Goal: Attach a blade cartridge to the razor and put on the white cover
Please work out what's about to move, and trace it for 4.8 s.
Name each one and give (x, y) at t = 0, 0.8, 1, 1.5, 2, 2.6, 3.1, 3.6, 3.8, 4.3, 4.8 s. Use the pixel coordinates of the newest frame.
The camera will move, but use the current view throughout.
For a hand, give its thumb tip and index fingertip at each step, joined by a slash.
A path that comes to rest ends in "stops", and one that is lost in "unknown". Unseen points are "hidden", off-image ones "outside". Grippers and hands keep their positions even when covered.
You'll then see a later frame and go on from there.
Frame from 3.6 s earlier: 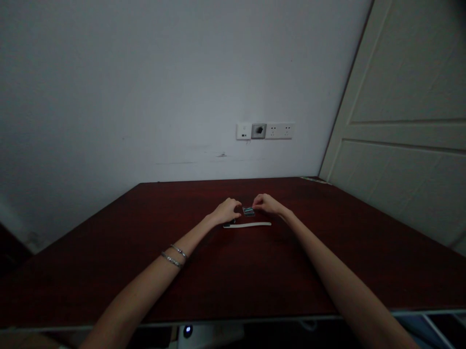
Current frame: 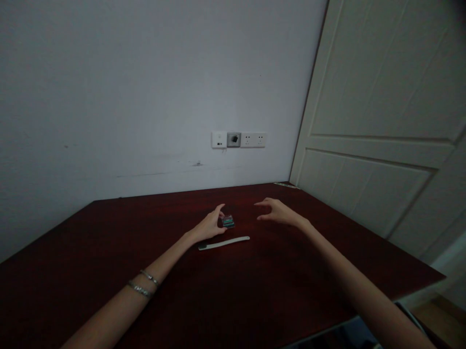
clear blade cartridge case: (228, 222) (246, 217) (267, 203) (292, 213) stops
white toothbrush: (225, 242) (225, 242) (225, 242) (231, 241) (233, 235) (242, 231) (274, 214) (291, 217) (291, 217) (292, 217) (286, 212)
left hand: (226, 229)/(226, 205) (238, 232)/(237, 208) (232, 235)/(232, 227) (229, 244)/(229, 245) (233, 235)/(232, 238) (242, 232)/(240, 233) (243, 224)/(244, 221) (233, 224)/(230, 223) (232, 223)/(229, 222) (230, 223)/(226, 223) (229, 224)/(225, 224)
right hand: (259, 219)/(255, 205) (254, 225)/(247, 212) (274, 211)/(267, 201) (295, 214)/(296, 212) (293, 210)/(287, 202) (250, 242)/(255, 246) (281, 224)/(282, 229) (295, 223)/(299, 230) (294, 222)/(299, 228) (296, 222)/(300, 226) (284, 222)/(285, 221)

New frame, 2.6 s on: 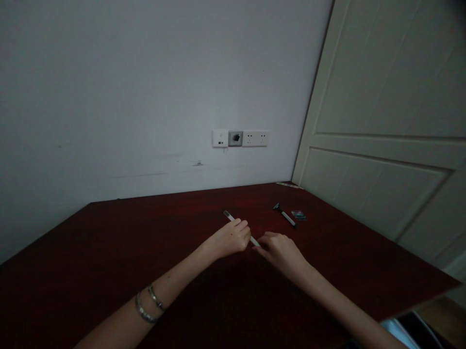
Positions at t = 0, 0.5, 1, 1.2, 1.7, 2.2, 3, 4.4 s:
white toothbrush: (246, 235) (279, 216) (296, 219) (296, 218) (296, 218) (291, 214) (297, 219) (297, 219)
left hand: (247, 236)/(245, 237) (248, 228)/(248, 224) (236, 227)/(233, 225) (235, 226)/(232, 224) (233, 226)/(229, 226) (233, 227)/(228, 226) (231, 228)/(227, 228) (217, 225)/(215, 222)
right hand: (256, 247)/(261, 250) (288, 227)/(288, 232) (301, 225)/(305, 232) (300, 224)/(304, 230) (301, 224)/(306, 228) (290, 224)/(290, 223) (302, 214)/(303, 213) (288, 205)/(277, 196)

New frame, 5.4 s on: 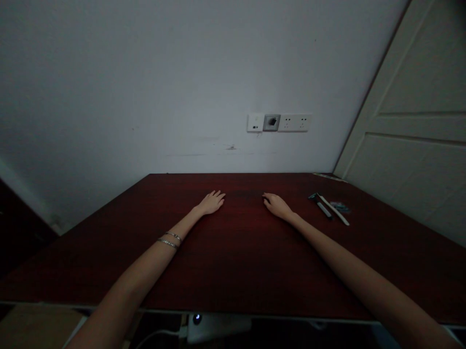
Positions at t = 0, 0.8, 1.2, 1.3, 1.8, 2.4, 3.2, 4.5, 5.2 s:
black and silver razor handle: (323, 207) (323, 207) (323, 207) (323, 207) (323, 207) (321, 203) (284, 181) (236, 205) (240, 207)
dark green blade cartridge: (312, 196) (312, 196) (312, 196) (312, 196) (313, 196) (313, 195) (276, 168) (235, 190) (239, 195)
left hand: (224, 200)/(225, 194) (222, 200)/(224, 195) (222, 200)/(225, 196) (222, 200)/(224, 196) (222, 200)/(224, 195) (226, 189)/(229, 190) (264, 181)/(263, 185) (238, 199)/(233, 201) (241, 202)/(237, 202)
right hand: (264, 200)/(262, 196) (265, 201)/(262, 197) (266, 201)/(262, 197) (266, 201)/(262, 197) (307, 189)/(304, 185) (322, 205)/(326, 203) (287, 184)/(287, 185) (334, 209)/(338, 214) (335, 210)/(340, 215)

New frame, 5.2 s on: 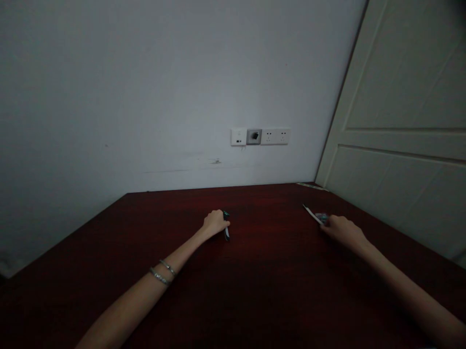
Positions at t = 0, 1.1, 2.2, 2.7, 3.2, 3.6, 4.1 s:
white toothbrush: (317, 219) (256, 207) (235, 222) (237, 231) stops
left hand: (227, 224)/(224, 223) (226, 205)/(226, 212) (224, 201)/(225, 212) (212, 201)/(215, 209) (213, 198)/(216, 205) (226, 196)/(228, 204) (244, 198)/(246, 206)
right hand: (322, 226)/(327, 230) (256, 210)/(258, 220) (234, 222)/(239, 231) (235, 232)/(242, 235) (258, 214)/(263, 217) (322, 215)/(323, 205) (324, 221)/(324, 210)

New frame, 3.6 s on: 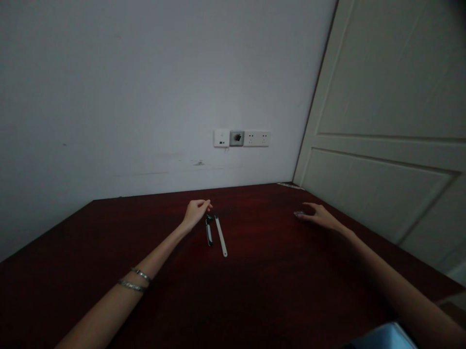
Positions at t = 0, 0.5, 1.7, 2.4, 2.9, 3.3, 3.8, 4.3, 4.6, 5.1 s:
black and silver razor handle: (209, 232) (209, 232) (209, 232) (209, 232) (209, 232) (209, 232) (209, 232) (209, 231) (207, 219) (217, 210)
clear blade cartridge case: (300, 214) (304, 215) (228, 225) stops
dark green blade cartridge: (210, 215) (210, 215) (210, 215) (210, 215) (210, 215) (210, 215) (210, 215) (210, 217) (208, 204) (218, 193)
left hand: (210, 201)/(212, 208) (228, 202)/(230, 210) (191, 205)/(195, 211) (195, 213)/(197, 221) (195, 215)/(197, 224) (195, 215)/(198, 225) (213, 229)/(205, 235) (211, 231)/(206, 237) (210, 218)/(205, 226) (218, 210)/(216, 219)
right hand: (299, 214)/(301, 204) (302, 219)/(301, 208) (228, 233)/(227, 216) (228, 233)/(227, 217) (244, 216)/(242, 212) (244, 217)/(242, 213) (243, 217)/(242, 213) (243, 217)/(241, 213) (238, 210)/(235, 208) (216, 202)/(212, 206)

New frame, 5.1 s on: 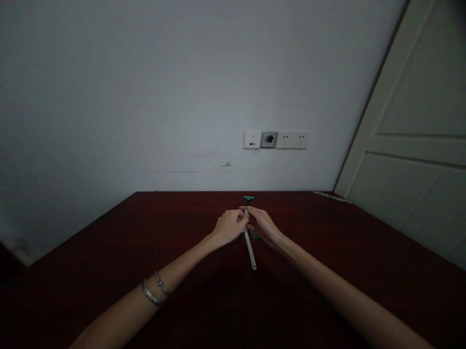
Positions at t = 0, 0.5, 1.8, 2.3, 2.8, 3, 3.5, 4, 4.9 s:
black and silver razor handle: (246, 215) (255, 220) (246, 235) (248, 233) (248, 234) (251, 224) (248, 209) (236, 206) (231, 207)
white toothbrush: (249, 247) (249, 247) (249, 247) (249, 247) (249, 247) (249, 247) (249, 247) (249, 247) (264, 205)
dark green blade cartridge: (249, 198) (253, 201) (237, 219) (226, 220) (226, 235) stops
left hand: (248, 215)/(244, 224) (236, 192)/(237, 200) (231, 206)/(246, 209) (223, 208)/(235, 212) (221, 209)/(229, 213) (224, 206)/(229, 208) (252, 221)/(251, 209) (243, 210)/(244, 211) (237, 211)/(236, 206)
right hand: (246, 207)/(241, 210) (250, 210)/(252, 216) (242, 222)/(240, 238) (245, 220)/(243, 234) (246, 220)/(240, 232) (249, 213)/(242, 218) (249, 204)/(247, 204) (253, 219)/(249, 214) (264, 207)/(259, 198)

